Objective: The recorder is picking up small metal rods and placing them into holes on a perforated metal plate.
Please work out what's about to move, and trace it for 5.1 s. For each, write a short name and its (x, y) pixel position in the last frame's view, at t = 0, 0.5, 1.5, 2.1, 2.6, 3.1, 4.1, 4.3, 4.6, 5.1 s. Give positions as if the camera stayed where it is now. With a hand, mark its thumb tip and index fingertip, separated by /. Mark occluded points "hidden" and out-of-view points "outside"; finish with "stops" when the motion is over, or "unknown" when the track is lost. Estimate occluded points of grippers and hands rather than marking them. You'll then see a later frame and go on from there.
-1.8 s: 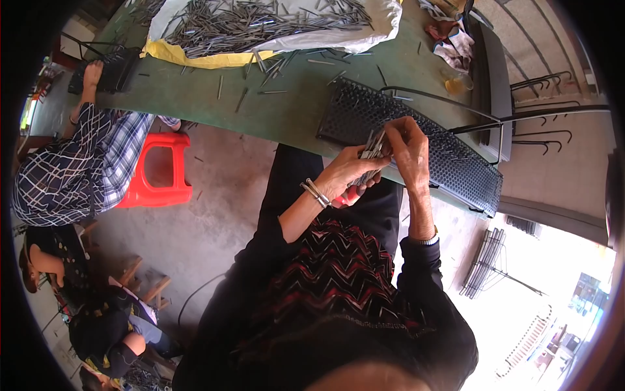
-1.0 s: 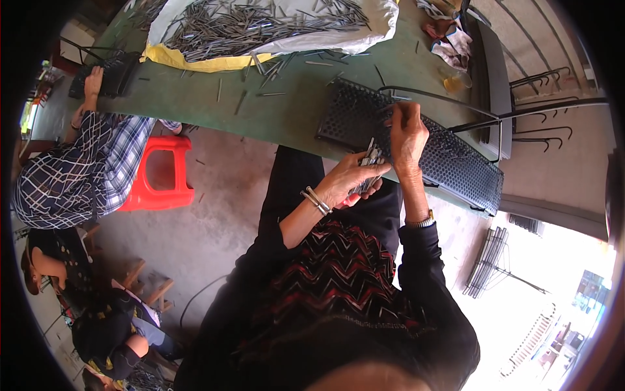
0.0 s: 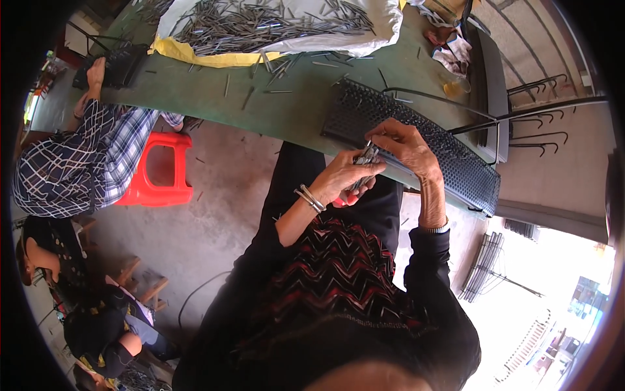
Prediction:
bundle of small metal rods: (363, 164) (347, 157) (329, 152) (332, 152) (332, 150) (330, 150) (334, 154) stops
left hand: (382, 167)/(375, 172) (366, 152)/(364, 156) (340, 139)/(343, 139) stops
right hand: (377, 138)/(370, 134) (375, 91)/(377, 91) (350, 96)/(354, 93) (351, 133)/(350, 136) (353, 129)/(351, 131) (358, 127)/(359, 127) (356, 97)/(359, 91) (354, 95)/(356, 89) (354, 97)/(356, 92) (358, 99)/(361, 94)

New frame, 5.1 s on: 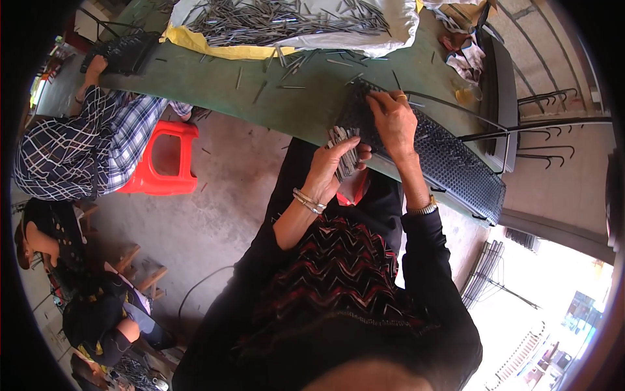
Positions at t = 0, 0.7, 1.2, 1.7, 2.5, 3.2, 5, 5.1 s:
bundle of small metal rods: (345, 152) (343, 154) (346, 154) (347, 154) (349, 156) (353, 158) (361, 162) (362, 163)
left hand: (354, 139)/(356, 137) (355, 140)/(360, 140) (358, 141)/(359, 143) (360, 142)/(360, 142) (364, 142)/(364, 144) (365, 144)/(369, 144) (375, 151)/(376, 153) (374, 152)/(377, 154)
right hand: (371, 100)/(373, 95) (379, 116)/(378, 117) (378, 102)/(380, 98) (371, 137)/(370, 132) (382, 108)/(384, 105) (403, 107)/(405, 105) (387, 109)/(392, 106) (386, 113)/(391, 109)

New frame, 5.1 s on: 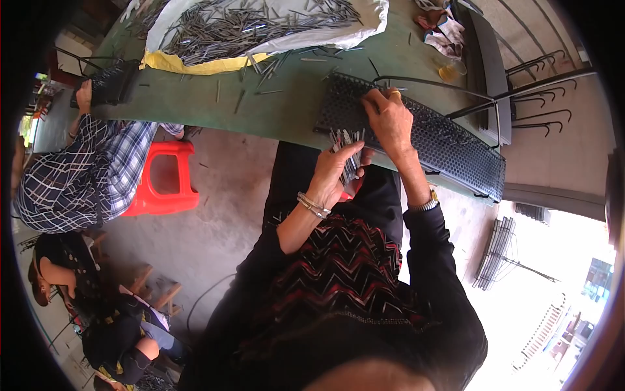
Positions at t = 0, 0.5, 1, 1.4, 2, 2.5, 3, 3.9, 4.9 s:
bundle of small metal rods: (348, 155) (349, 156) (347, 154) (349, 155) (347, 155) (349, 157) (349, 157) (344, 155) (330, 145)
small metal rod: hidden (363, 143) (371, 135) (379, 108) hidden hidden hidden hidden hidden
left hand: (358, 142)/(361, 144) (365, 146)/(366, 145) (360, 141)/(362, 140) (358, 141)/(364, 142) (359, 141)/(360, 142) (363, 144)/(365, 146) (363, 144)/(364, 146) (360, 144)/(363, 145) (346, 135)/(350, 137)
right hand: (366, 102)/(370, 97) (367, 138)/(367, 137) (382, 122)/(381, 121) (386, 97)/(387, 96) (377, 98)/(378, 93) (374, 97)/(375, 91) (378, 99)/(379, 93) (363, 134)/(362, 133) (350, 128)/(350, 130)

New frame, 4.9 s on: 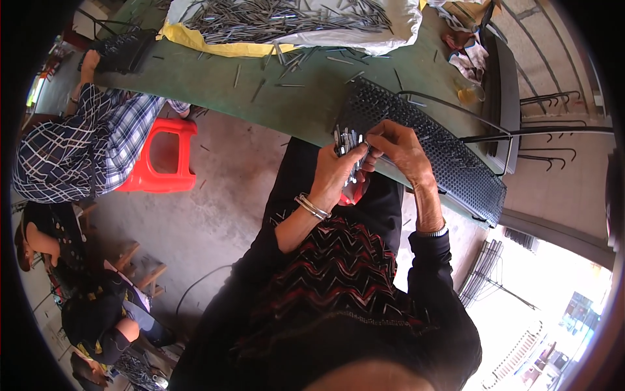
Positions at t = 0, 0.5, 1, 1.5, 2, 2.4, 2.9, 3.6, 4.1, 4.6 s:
small metal rod: hidden (363, 147) (377, 109) hidden hidden hidden hidden hidden hidden hidden
small metal rod: hidden hidden hidden hidden hidden hidden hidden hidden (369, 147) (386, 112)
right hand: (372, 139)/(370, 140) (371, 139)/(369, 141) (391, 102)/(393, 100) (380, 92)/(382, 89) (375, 99)/(375, 94) (370, 101)/(372, 95) (371, 98)/(374, 94) (372, 141)/(371, 139) (377, 138)/(375, 139) (398, 102)/(397, 101)

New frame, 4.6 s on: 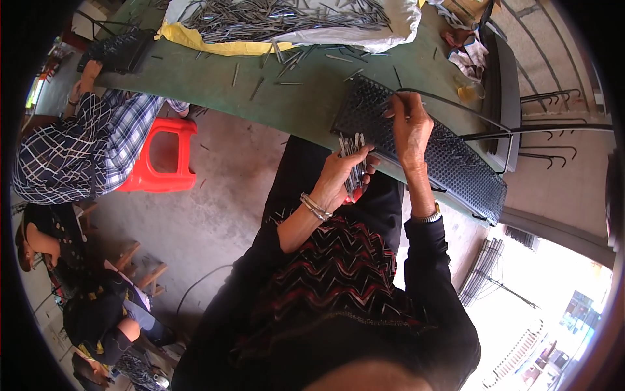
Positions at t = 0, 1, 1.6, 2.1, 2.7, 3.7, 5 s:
left hand: (366, 148)/(371, 149) (365, 149)/(368, 148) (364, 148)/(365, 147) (370, 154)/(372, 153) (371, 149)/(378, 153) (378, 156)/(377, 156) (382, 156)/(384, 156)
right hand: (397, 99)/(396, 98) (376, 105)/(379, 100) (381, 108)/(385, 103) (376, 148)/(375, 147) (401, 106)/(404, 103) (384, 140)/(384, 137) (386, 148)/(385, 146)

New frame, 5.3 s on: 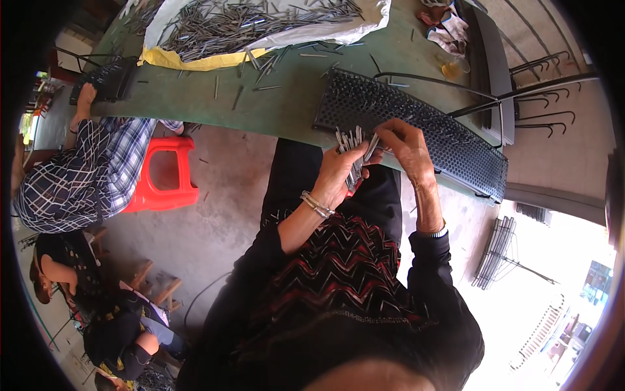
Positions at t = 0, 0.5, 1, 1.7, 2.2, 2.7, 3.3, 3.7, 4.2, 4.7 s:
bundle of small metal rods: (352, 154) (351, 150) (357, 154) (358, 151) (364, 161) (362, 163) (361, 163) (363, 162) (364, 160) (367, 164)
small metal rod: hidden hidden hidden (373, 156) (391, 111) (390, 111) hidden hidden hidden hidden
left hand: (366, 143)/(371, 144) (358, 134)/(364, 136) (372, 146)/(374, 154) (372, 146)/(377, 151) (376, 147)/(380, 152) (372, 149)/(379, 151) (371, 148)/(377, 151) (374, 148)/(378, 153) (375, 147)/(378, 151) (382, 152)/(384, 154)
right hand: (380, 133)/(378, 133) (371, 159)/(369, 148) (379, 138)/(377, 139) (381, 138)/(378, 138) (399, 101)/(400, 97) (397, 99)/(398, 96) (390, 105)/(390, 99) (389, 105)/(390, 99) (392, 108)/(392, 100) (391, 145)/(387, 141)

